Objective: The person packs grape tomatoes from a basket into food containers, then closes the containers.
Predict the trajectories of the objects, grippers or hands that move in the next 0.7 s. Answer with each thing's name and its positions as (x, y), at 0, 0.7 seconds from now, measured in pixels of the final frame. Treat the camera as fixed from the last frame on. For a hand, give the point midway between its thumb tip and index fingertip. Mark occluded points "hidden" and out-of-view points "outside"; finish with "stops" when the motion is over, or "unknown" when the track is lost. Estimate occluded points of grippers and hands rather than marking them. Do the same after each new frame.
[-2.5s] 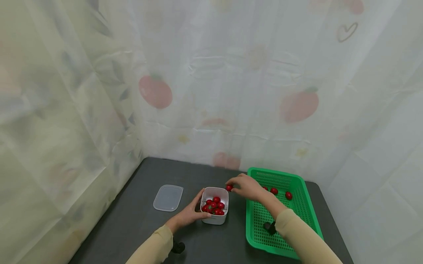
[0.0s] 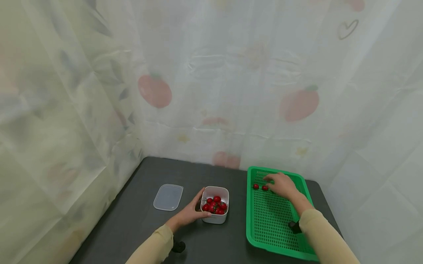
right hand: (261, 183) (269, 192)

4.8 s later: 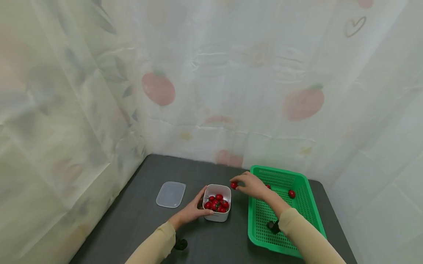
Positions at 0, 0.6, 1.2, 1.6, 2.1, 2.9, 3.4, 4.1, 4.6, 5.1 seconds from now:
red grape tomato: (233, 185) (227, 189) (225, 195) stops
red grape tomato: (268, 186) (268, 186) (268, 186) (268, 186) (268, 186) (268, 186) (266, 188) (266, 192) (267, 195) (268, 198)
right hand: (229, 186) (222, 191) (221, 193) (223, 192) (247, 181) (262, 187) (261, 190) (262, 195) (263, 197) (265, 201)

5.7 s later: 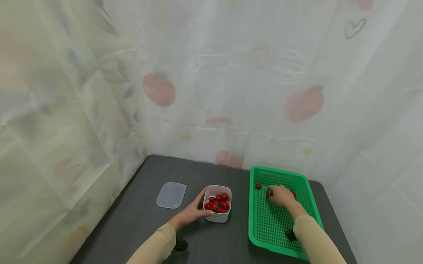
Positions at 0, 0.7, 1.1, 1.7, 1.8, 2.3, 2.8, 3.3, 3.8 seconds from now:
red grape tomato: (268, 196) (260, 183) (245, 182) (231, 186) (229, 187) (222, 190) (219, 193) (218, 195) (219, 198)
right hand: (264, 196) (255, 185) (240, 184) (226, 188) (224, 190) (217, 192) (214, 196) (213, 198) (219, 193)

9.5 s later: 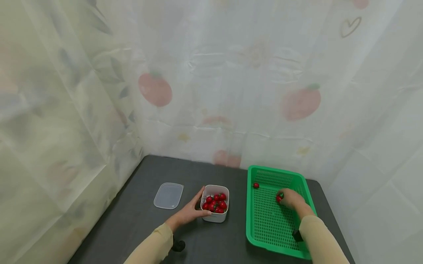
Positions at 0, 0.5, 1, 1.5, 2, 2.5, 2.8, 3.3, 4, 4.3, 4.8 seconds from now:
red grape tomato: (279, 199) (271, 189) (257, 184) (240, 185) (228, 188) (220, 191) (218, 194) (216, 197) stops
right hand: (275, 200) (266, 191) (253, 185) (235, 186) (223, 189) (215, 193) (214, 195) (213, 197) (226, 184) (242, 176) (253, 182)

